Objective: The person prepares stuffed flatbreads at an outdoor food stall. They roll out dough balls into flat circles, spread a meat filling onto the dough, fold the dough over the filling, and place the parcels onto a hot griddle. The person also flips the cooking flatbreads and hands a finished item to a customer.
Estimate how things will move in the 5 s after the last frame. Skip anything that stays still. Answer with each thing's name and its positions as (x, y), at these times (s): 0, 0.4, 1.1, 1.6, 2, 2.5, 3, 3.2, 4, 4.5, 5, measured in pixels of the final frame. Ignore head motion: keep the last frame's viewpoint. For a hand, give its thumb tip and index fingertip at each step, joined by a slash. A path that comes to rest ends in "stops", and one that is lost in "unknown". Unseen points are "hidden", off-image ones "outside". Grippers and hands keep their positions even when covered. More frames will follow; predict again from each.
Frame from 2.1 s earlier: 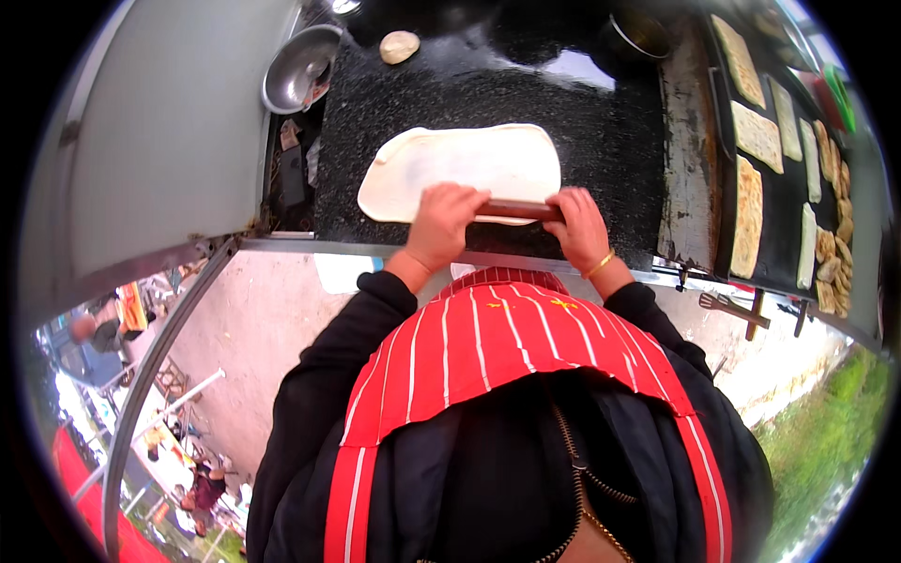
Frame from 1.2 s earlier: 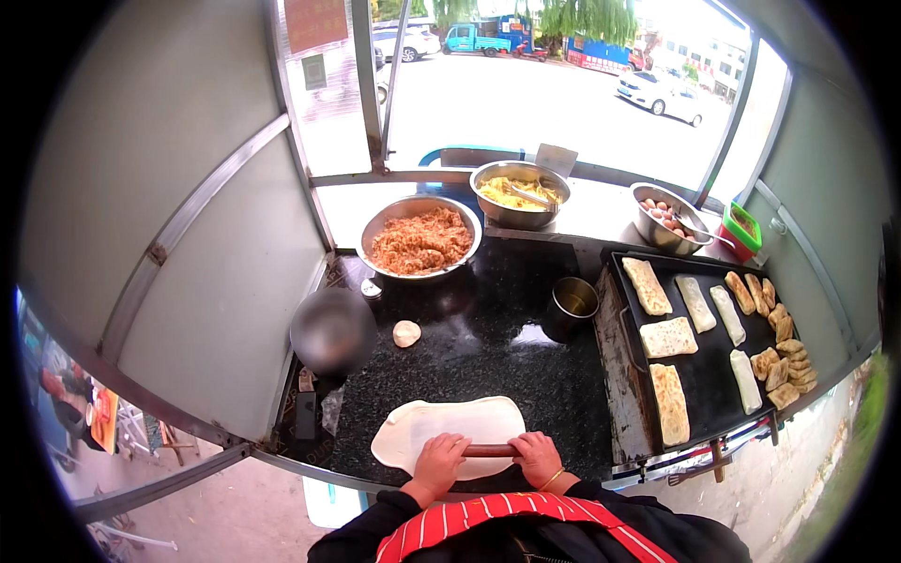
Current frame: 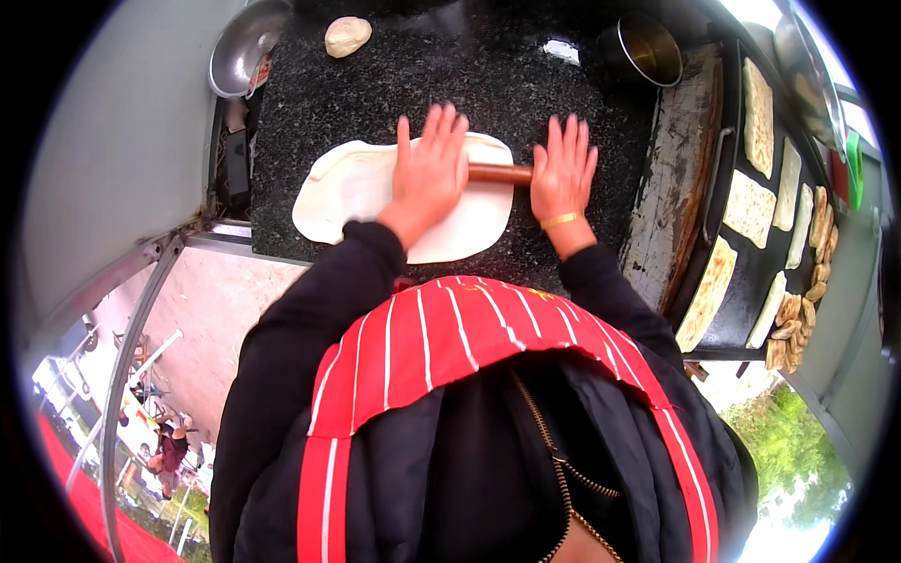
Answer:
wooden rolling pin: (496, 173) (494, 201) (405, 197) (372, 135) (374, 131) (383, 128) (319, 184) (295, 193) (322, 227) (332, 162) (331, 157)
left hand: (465, 154)/(465, 112) (462, 181)/(457, 140) (367, 203)/(369, 172) (318, 61)/(306, 38) (330, 150)/(319, 143) (380, 158)/(386, 123) (333, 215)/(348, 180) (293, 223)/(305, 197) (301, 242)/(293, 207) (307, 118)/(288, 84) (294, 127)/(286, 89)
right hand: (538, 147)/(563, 117) (535, 177)/(550, 147) (456, 213)/(460, 182) (424, 109)/(432, 68) (428, 141)/(415, 104) (406, 176)/(415, 148) (346, 238)/(349, 206) (328, 244)/(328, 208) (361, 240)/(349, 207) (375, 127)/(390, 86) (368, 139)/(380, 94)

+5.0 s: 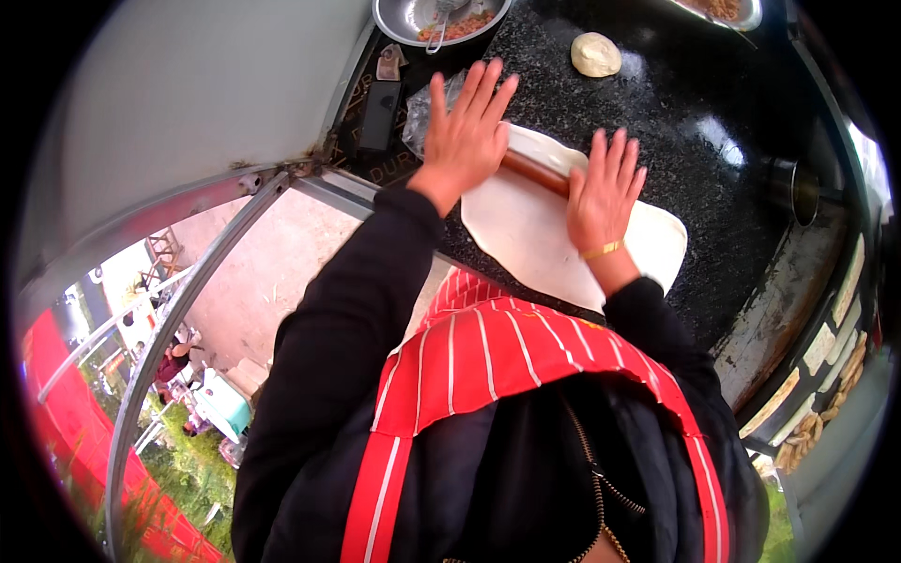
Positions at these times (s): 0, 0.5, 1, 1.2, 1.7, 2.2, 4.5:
wooden rolling pin: (532, 170) (488, 248) (592, 311) (619, 294) (650, 240) (645, 208) (635, 194)
left hand: (498, 118)/(507, 74) (462, 235)/(471, 202) (551, 293)/(572, 273) (598, 261)/(607, 220) (625, 184)/(634, 141) (562, 92)/(547, 50) outside
right hand: (572, 168)/(602, 130) (520, 255)/(529, 219) (618, 313)/(632, 296) (653, 283)/(680, 269) (692, 216)/(719, 199) (660, 229)/(675, 198) outside

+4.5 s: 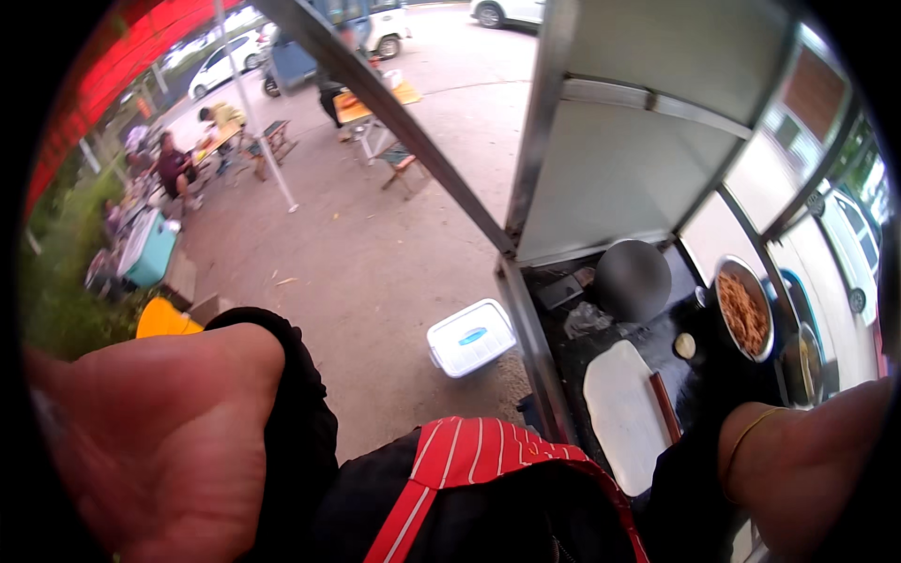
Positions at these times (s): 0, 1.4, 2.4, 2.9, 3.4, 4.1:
metal spoon: hidden hidden (744, 350) (752, 334) (730, 338) (675, 403)
scoop of minced meat filling: hidden hidden hidden hidden (721, 323) (658, 392)
left hand: (118, 476)/(91, 487) (461, 407)/(459, 371) (560, 430)/(575, 403) (562, 430)/(564, 402) (569, 425)/(575, 399) (580, 418)/(593, 397)
right hand: (786, 357)/(804, 332) (591, 430)/(599, 399) (744, 372)/(750, 365) (755, 355)/(751, 354) (735, 354)/(730, 345) (682, 429)/(683, 412)

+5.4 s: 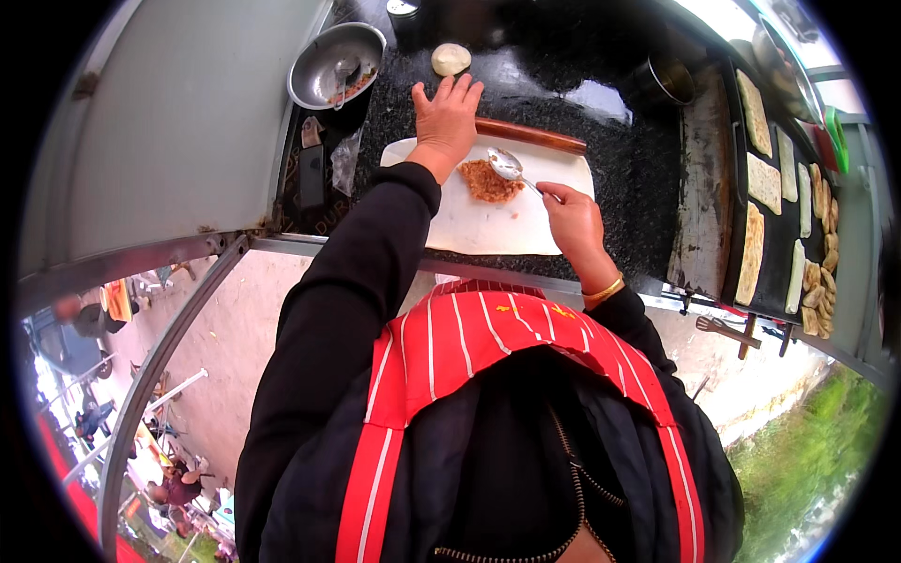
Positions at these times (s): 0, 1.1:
metal spoon: (521, 176) (537, 197)
left hand: (468, 108)/(475, 86) (410, 221)/(407, 197)
right hand: (548, 195)/(540, 188) (565, 219)/(564, 210)

